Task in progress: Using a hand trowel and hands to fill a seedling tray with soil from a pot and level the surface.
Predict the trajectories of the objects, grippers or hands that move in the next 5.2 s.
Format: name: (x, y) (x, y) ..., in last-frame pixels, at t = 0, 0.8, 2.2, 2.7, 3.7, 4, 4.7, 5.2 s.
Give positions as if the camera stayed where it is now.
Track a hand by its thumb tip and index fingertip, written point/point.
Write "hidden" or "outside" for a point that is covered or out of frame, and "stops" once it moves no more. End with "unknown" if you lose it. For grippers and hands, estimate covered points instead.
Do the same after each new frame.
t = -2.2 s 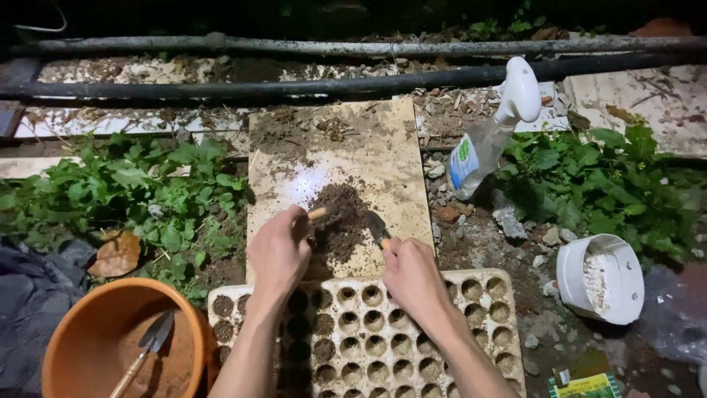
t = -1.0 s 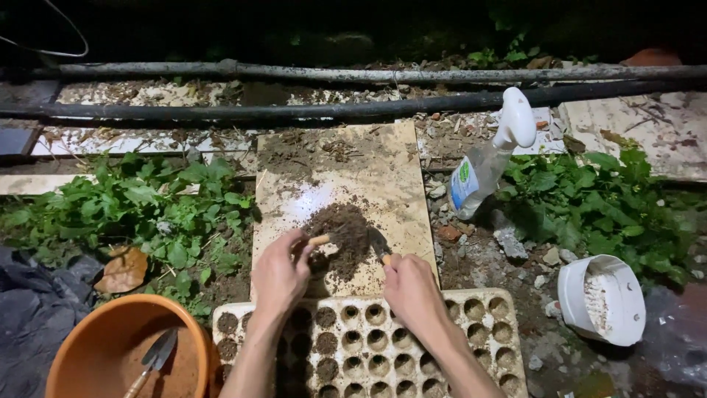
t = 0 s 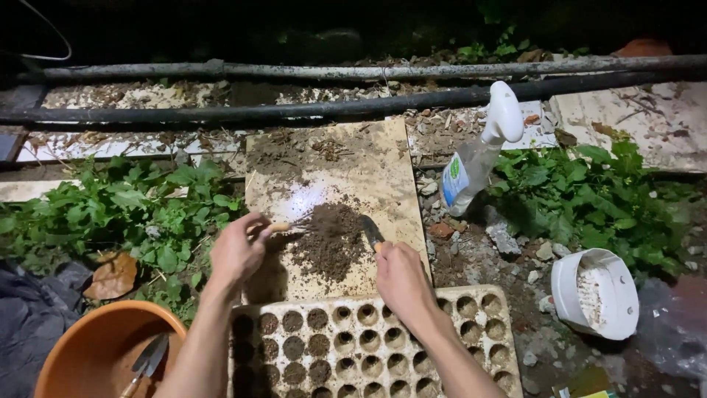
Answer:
mini hand rake with wooden handle: (284, 227) (302, 234) (306, 227) (322, 228) (309, 230) (290, 239) (314, 248) (321, 248)
left hand: (272, 233)/(272, 230) (286, 246)/(288, 240) (291, 237)/(291, 234) (304, 239)/(309, 234) (283, 252)/(293, 239) (276, 253)/(278, 242) (291, 265)/(303, 256) (303, 267)/(308, 255)

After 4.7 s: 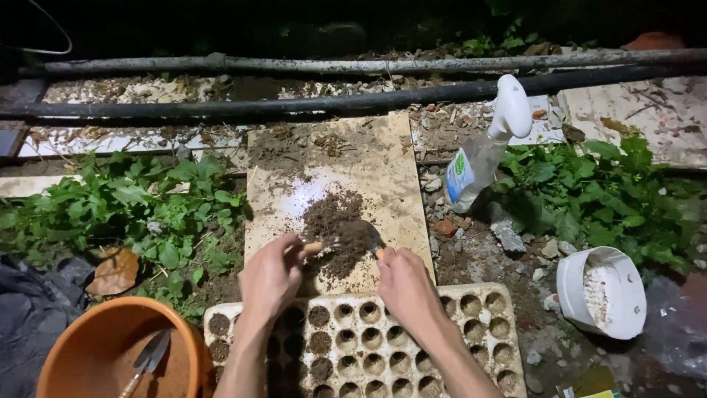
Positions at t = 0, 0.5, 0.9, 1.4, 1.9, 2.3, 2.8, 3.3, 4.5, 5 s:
mini hand rake with wooden handle: (317, 245) (324, 246) (307, 271) (295, 251) (298, 233) (305, 241) (302, 263) (263, 263) (307, 226) (316, 255)
left hand: (293, 263)/(306, 254) (306, 265)/(311, 253) (286, 281)/(294, 273) (283, 262)/(282, 249) (284, 241)/(286, 236) (278, 257)/(293, 246) (274, 280)/(287, 265) (232, 288)/(240, 263) (293, 235)/(294, 229) (290, 267)/(299, 267)
right hand: (385, 277)/(381, 264) (380, 272)/(383, 278) (381, 284)/(376, 297) (372, 283)/(369, 293) (377, 281)/(370, 283) (377, 276)/(376, 278) (375, 277)/(374, 277) (374, 276)/(370, 286) (376, 260)/(381, 273) (385, 270)/(379, 273)

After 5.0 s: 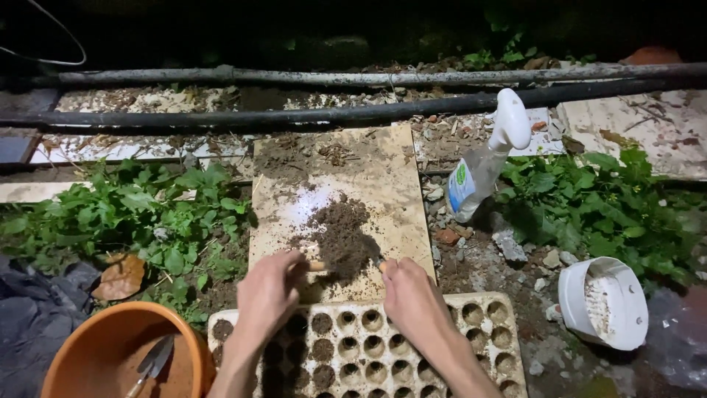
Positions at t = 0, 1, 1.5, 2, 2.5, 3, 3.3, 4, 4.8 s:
mini hand rake with wooden handle: (320, 265) (322, 229) (293, 240) (303, 251) (322, 248) (312, 244) (305, 243) (312, 246) (315, 264)
left hand: (294, 277)/(304, 277) (297, 236)/(309, 241) (267, 261)/(278, 254) (291, 262)/(291, 258) (308, 265)/(312, 264) (284, 261)/(301, 250) (278, 262)/(289, 251) (301, 250)/(298, 242) (286, 281)/(302, 271)
right hand: (388, 281)/(382, 284) (389, 283)/(385, 285) (391, 280)/(389, 271) (382, 281)/(374, 288) (383, 276)/(381, 284) (396, 279)/(392, 282) (394, 279)/(391, 276) (385, 287)/(379, 291) (389, 286)/(385, 294)

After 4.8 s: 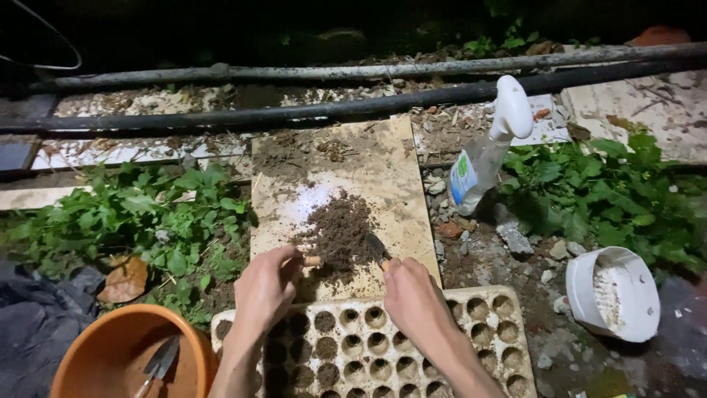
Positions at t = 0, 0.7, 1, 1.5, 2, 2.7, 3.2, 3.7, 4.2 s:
mini hand rake with wooden handle: (315, 261) (287, 267) (326, 251) (311, 246) (322, 243) (287, 237) (307, 237) (334, 236) (281, 220)
narrow mini trowel with dark blade: (380, 253) (383, 256) (386, 253) (387, 251) (386, 246) (390, 248) (379, 240) (387, 238) (388, 219)
left hand: (286, 279)/(301, 268) (272, 277)/(274, 269) (311, 260)/(316, 255) (289, 263)/(296, 247) (300, 261)/(309, 244) (261, 259)/(272, 229) (293, 245)/(297, 240) (322, 251)/(321, 239) (269, 231)/(276, 226)
right hand: (389, 282)/(386, 290) (392, 281)/(390, 289) (395, 280)/(390, 283) (394, 279)/(394, 275) (393, 273)/(392, 271) (399, 273)/(399, 285) (383, 267)/(385, 278) (390, 270)/(393, 278) (390, 249)/(391, 254)

